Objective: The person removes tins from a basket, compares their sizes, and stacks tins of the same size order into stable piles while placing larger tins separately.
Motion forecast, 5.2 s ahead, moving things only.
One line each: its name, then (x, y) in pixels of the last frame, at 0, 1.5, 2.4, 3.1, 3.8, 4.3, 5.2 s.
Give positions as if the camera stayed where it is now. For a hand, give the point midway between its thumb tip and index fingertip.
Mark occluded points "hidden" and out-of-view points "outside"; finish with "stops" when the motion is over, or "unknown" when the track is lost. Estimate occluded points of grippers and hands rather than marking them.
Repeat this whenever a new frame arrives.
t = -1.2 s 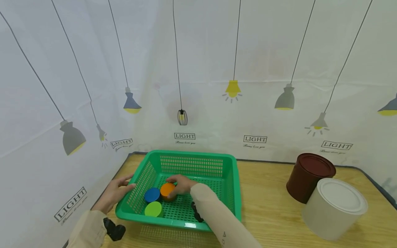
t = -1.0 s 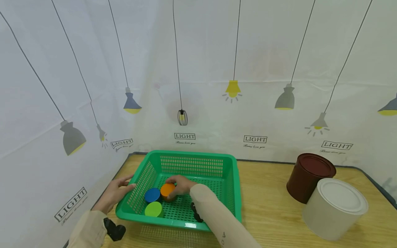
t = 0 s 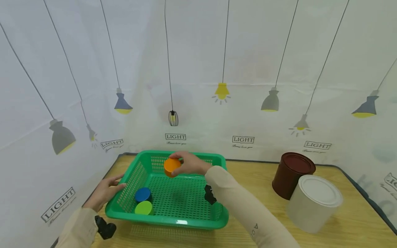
small orange tin: (172, 167) (246, 184) (249, 206) stops
right hand: (172, 164) (242, 179) (245, 198) (247, 197) (248, 176) (220, 162) (165, 161)

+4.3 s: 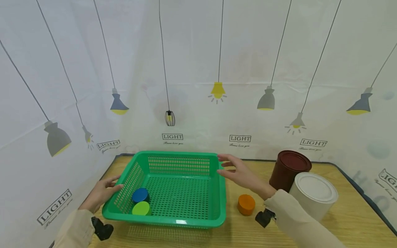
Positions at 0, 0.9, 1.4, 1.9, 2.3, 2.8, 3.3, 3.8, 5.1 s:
right hand: (217, 161) (162, 161) (155, 171) (153, 181) (149, 186) (147, 189) stops

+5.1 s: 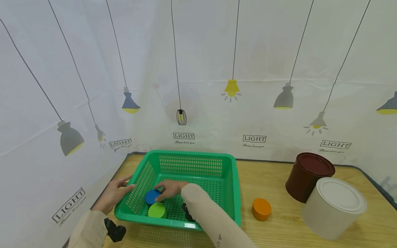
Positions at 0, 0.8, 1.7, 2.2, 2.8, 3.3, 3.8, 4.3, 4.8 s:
small lime green tin: (157, 211) (157, 211) (163, 212) (166, 212) (168, 212) (170, 195) (188, 184) (229, 185) (256, 186)
right hand: (158, 191) (158, 192) (168, 204) (169, 207) (171, 207) (173, 190) (189, 180) (226, 179) (250, 180)

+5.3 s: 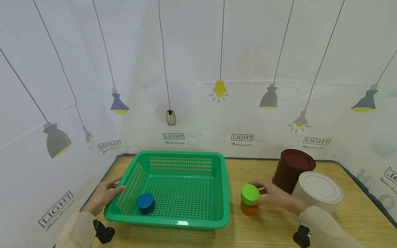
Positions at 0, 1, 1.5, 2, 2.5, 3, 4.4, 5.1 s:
right hand: (247, 189) (249, 190) (252, 178) (229, 163) (189, 159) (158, 174) (152, 199) (154, 201)

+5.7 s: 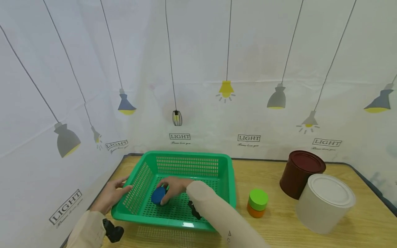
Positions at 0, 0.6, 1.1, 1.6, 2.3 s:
small blue tin: (159, 196) (182, 179) (213, 177) (240, 178) (259, 191)
right hand: (161, 192) (182, 177) (212, 174) (238, 174) (258, 185)

